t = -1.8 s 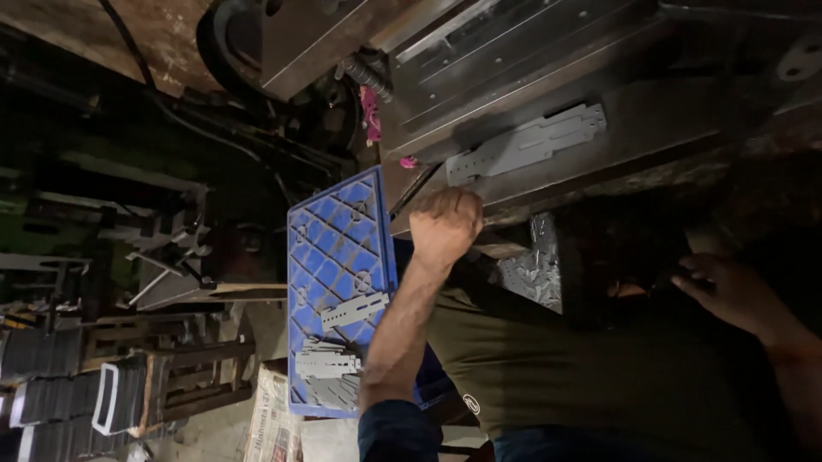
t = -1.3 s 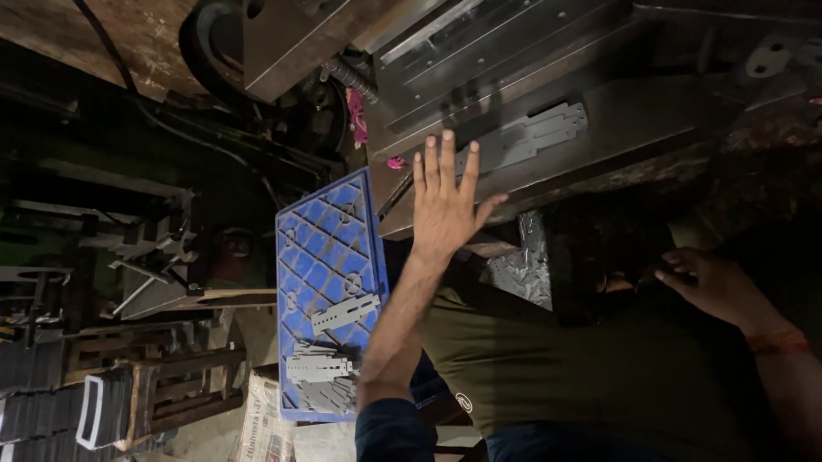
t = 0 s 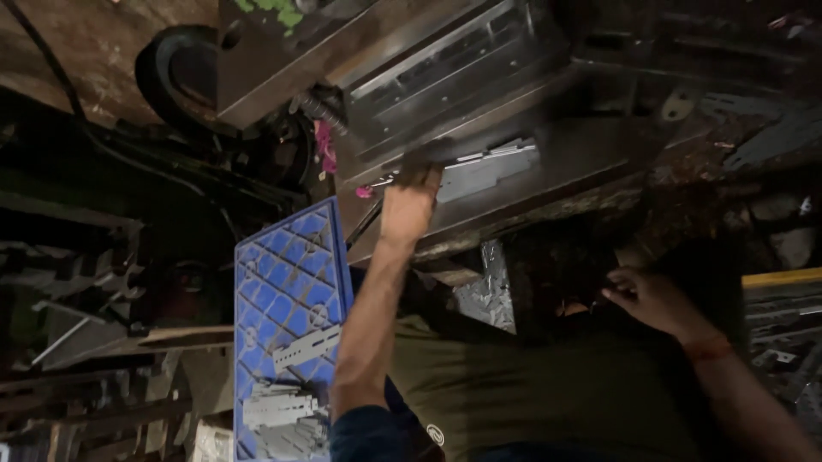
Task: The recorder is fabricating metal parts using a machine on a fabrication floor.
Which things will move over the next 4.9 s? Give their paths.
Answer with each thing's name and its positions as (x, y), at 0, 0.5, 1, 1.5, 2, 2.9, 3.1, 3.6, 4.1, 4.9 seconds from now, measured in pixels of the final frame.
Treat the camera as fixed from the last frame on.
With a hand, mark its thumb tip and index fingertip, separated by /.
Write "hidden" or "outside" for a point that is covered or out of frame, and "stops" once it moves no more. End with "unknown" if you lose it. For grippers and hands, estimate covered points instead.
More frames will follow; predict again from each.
grey slotted metal plate: (455, 162) (442, 71) (437, 61) (432, 69) (427, 76) (679, 246) (672, 241) (671, 176) (430, 128) (645, 240)
grey slotted metal plate: hidden (466, 171) (466, 171) (468, 172) (453, 168) (451, 66) (451, 66) (432, 73) (414, 80) (668, 244)
grey slotted metal plate: hidden hidden hidden hidden hidden (484, 164) (484, 164) (458, 160) (454, 172) (441, 66)
left hand: (428, 187)/(437, 164) (439, 104)/(438, 78) (464, 191)/(452, 163) (435, 197)/(444, 175) (441, 201)/(450, 183) (464, 139)/(456, 124) (470, 182)/(453, 158) (436, 178)/(441, 168) (442, 204)/(452, 185) (435, 100)/(437, 72)
right hand: (608, 291)/(614, 272) (609, 294)/(616, 273) (646, 269)/(664, 286) (588, 214)/(597, 200) (418, 122)/(422, 73) (671, 236)/(653, 236) (670, 224)/(656, 231) (625, 206)/(632, 217) (429, 111)/(413, 88) (651, 236)/(634, 232)

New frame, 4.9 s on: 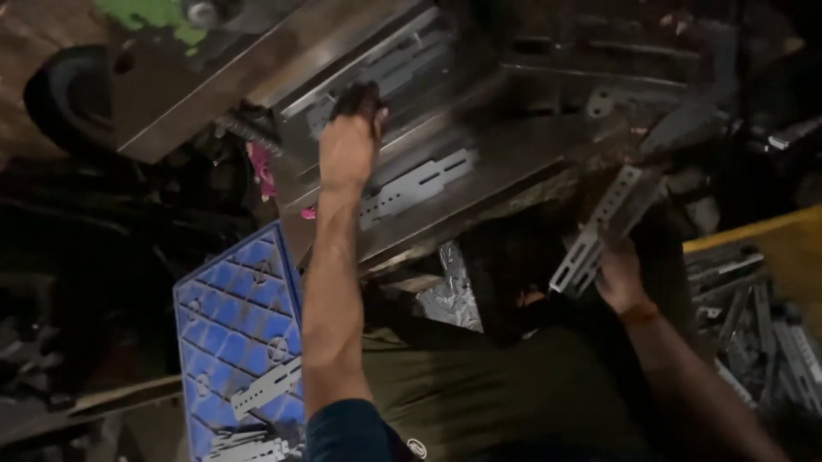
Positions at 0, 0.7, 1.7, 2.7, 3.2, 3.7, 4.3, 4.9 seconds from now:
grey slotted metal plate: (596, 231) (582, 218) (434, 181) (593, 238) (491, 183) (410, 153) hidden hidden
grey slotted metal plate: (616, 234) (605, 217) (429, 174) (614, 241) (483, 180) (400, 145) hidden hidden
grey slotted metal plate: (380, 80) (382, 90) (437, 164) hidden hidden hidden hidden hidden
grey slotted metal plate: (414, 187) (410, 170) (385, 198) (386, 84) (394, 103) (402, 122) hidden hidden
grey slotted metal plate: hidden hidden hidden (424, 177) (424, 177) (424, 177) (424, 177) (438, 197)
left hand: (378, 117)/(377, 87) (391, 191)/(394, 180) (369, 210)/(373, 187) (411, 194)/(400, 177) (408, 197)/(402, 194) (406, 200)/(401, 195) (408, 188)/(402, 177) (428, 218)/(417, 207)
right hand: (601, 227)/(585, 224) (584, 215)/(581, 205) (444, 187)/(435, 156) (577, 241)/(580, 230) (480, 186)/(482, 159) (421, 159)/(412, 135) (763, 368)/(809, 347) (586, 276)/(593, 253)

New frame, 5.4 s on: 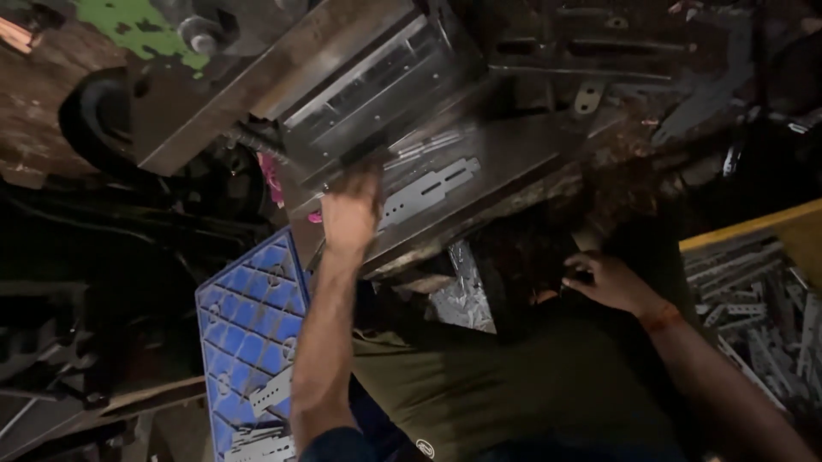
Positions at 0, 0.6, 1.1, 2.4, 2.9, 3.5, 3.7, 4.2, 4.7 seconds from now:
grey slotted metal plate: (396, 159) (383, 102) (383, 102) (623, 196) (603, 217) (563, 173) (447, 172) (432, 182) (591, 229)
grey slotted metal plate: (419, 194) (419, 194) (419, 183) (377, 60) (373, 91) (373, 91) (373, 91) (433, 173) (612, 234)
grey slotted metal plate: hidden hidden hidden (415, 179) (415, 179) (411, 179) (395, 201) (385, 206) (376, 84)
left hand: (369, 188)/(375, 162) (407, 157)/(393, 132) (409, 211)/(404, 187) (359, 101)/(360, 81) (410, 188)/(399, 164) (394, 214)/(396, 210) (392, 224)/(394, 205) (379, 223)/(383, 201) (377, 123)/(374, 97)
right hand: (567, 281)/(568, 260) (569, 287)/(570, 265) (569, 291)/(572, 271) (621, 201)/(613, 199) (614, 210)/(598, 202) (540, 184)/(556, 176) (445, 167)/(434, 150) (443, 188)/(432, 158) (608, 237)/(597, 233)

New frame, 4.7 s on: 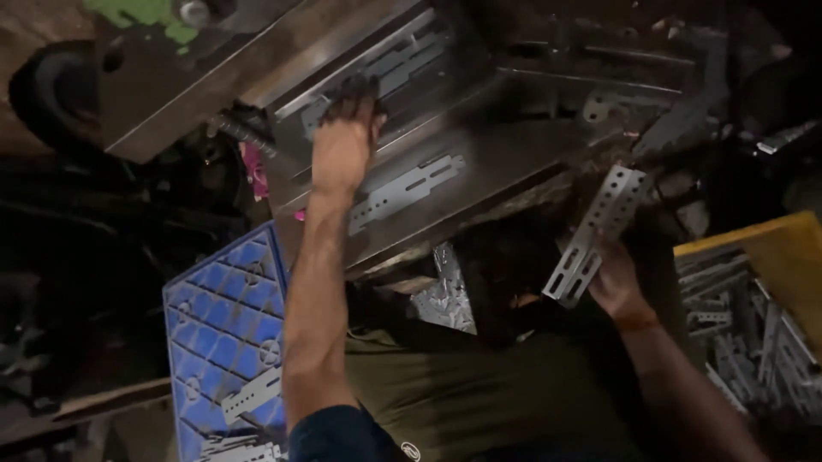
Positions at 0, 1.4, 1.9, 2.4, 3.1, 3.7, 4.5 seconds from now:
grey slotted metal plate: (587, 234) (377, 143) (591, 214) (570, 240) (499, 185) (412, 174) outside
grey slotted metal plate: (606, 239) hidden (607, 218) hidden hidden hidden hidden
grey slotted metal plate: (378, 80) (359, 93) (621, 217) hidden hidden hidden hidden
grey slotted metal plate: (403, 191) (404, 212) (356, 82) (372, 94) (372, 94) (384, 150) hidden
left hand: (379, 121)/(376, 93) (393, 239)/(390, 244) (352, 122)/(352, 97) (401, 189)/(396, 175) (366, 213)/(362, 209) (368, 216)/(363, 211) (356, 221)/(350, 211)
right hand: (605, 242)/(593, 238) (384, 144)/(375, 128) (594, 225)/(580, 205) (579, 241)/(548, 232) (468, 188)/(475, 164) (403, 179)/(397, 154) (765, 292)/(814, 282)

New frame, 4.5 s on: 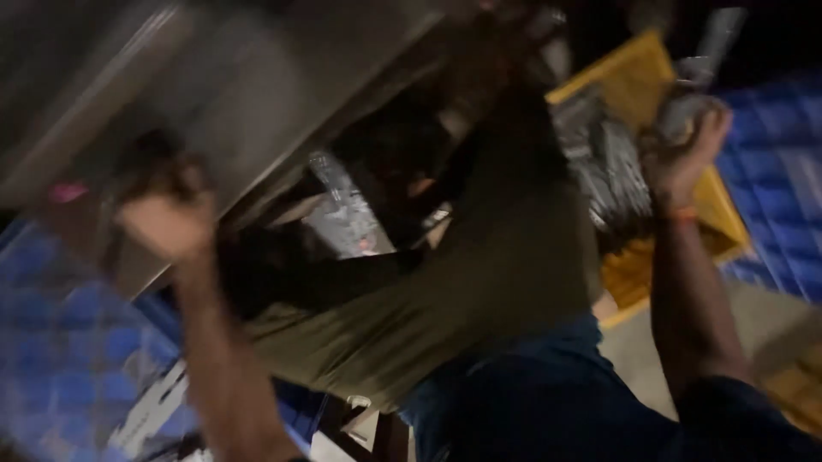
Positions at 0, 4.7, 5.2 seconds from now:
left hand: (183, 169)/(166, 156) (185, 426)/(186, 420) (196, 419)/(198, 416)

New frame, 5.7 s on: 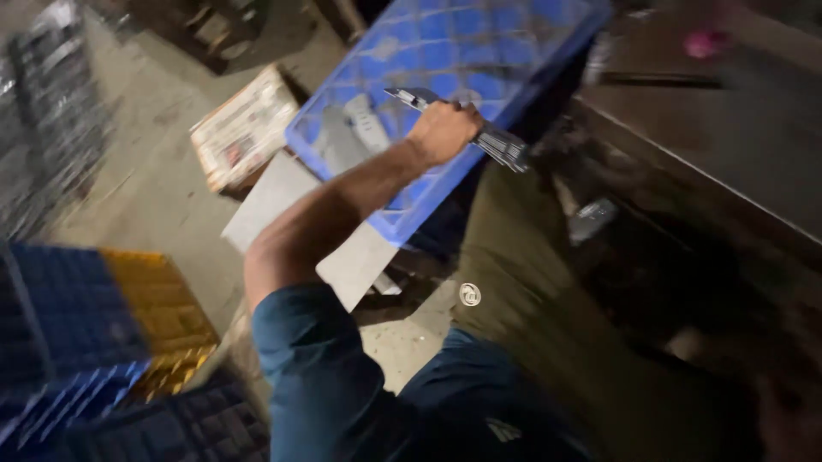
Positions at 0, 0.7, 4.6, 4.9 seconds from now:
bundle of flat metal plates: (457, 128) (750, 176) (736, 139) (736, 139)
bundle of flat metal plates: (349, 144) (349, 144) (344, 166) (403, 186)
left hand: (464, 130)/(469, 126) (781, 229)/(791, 177) (351, 180)/(355, 192) (392, 215)/(391, 199)

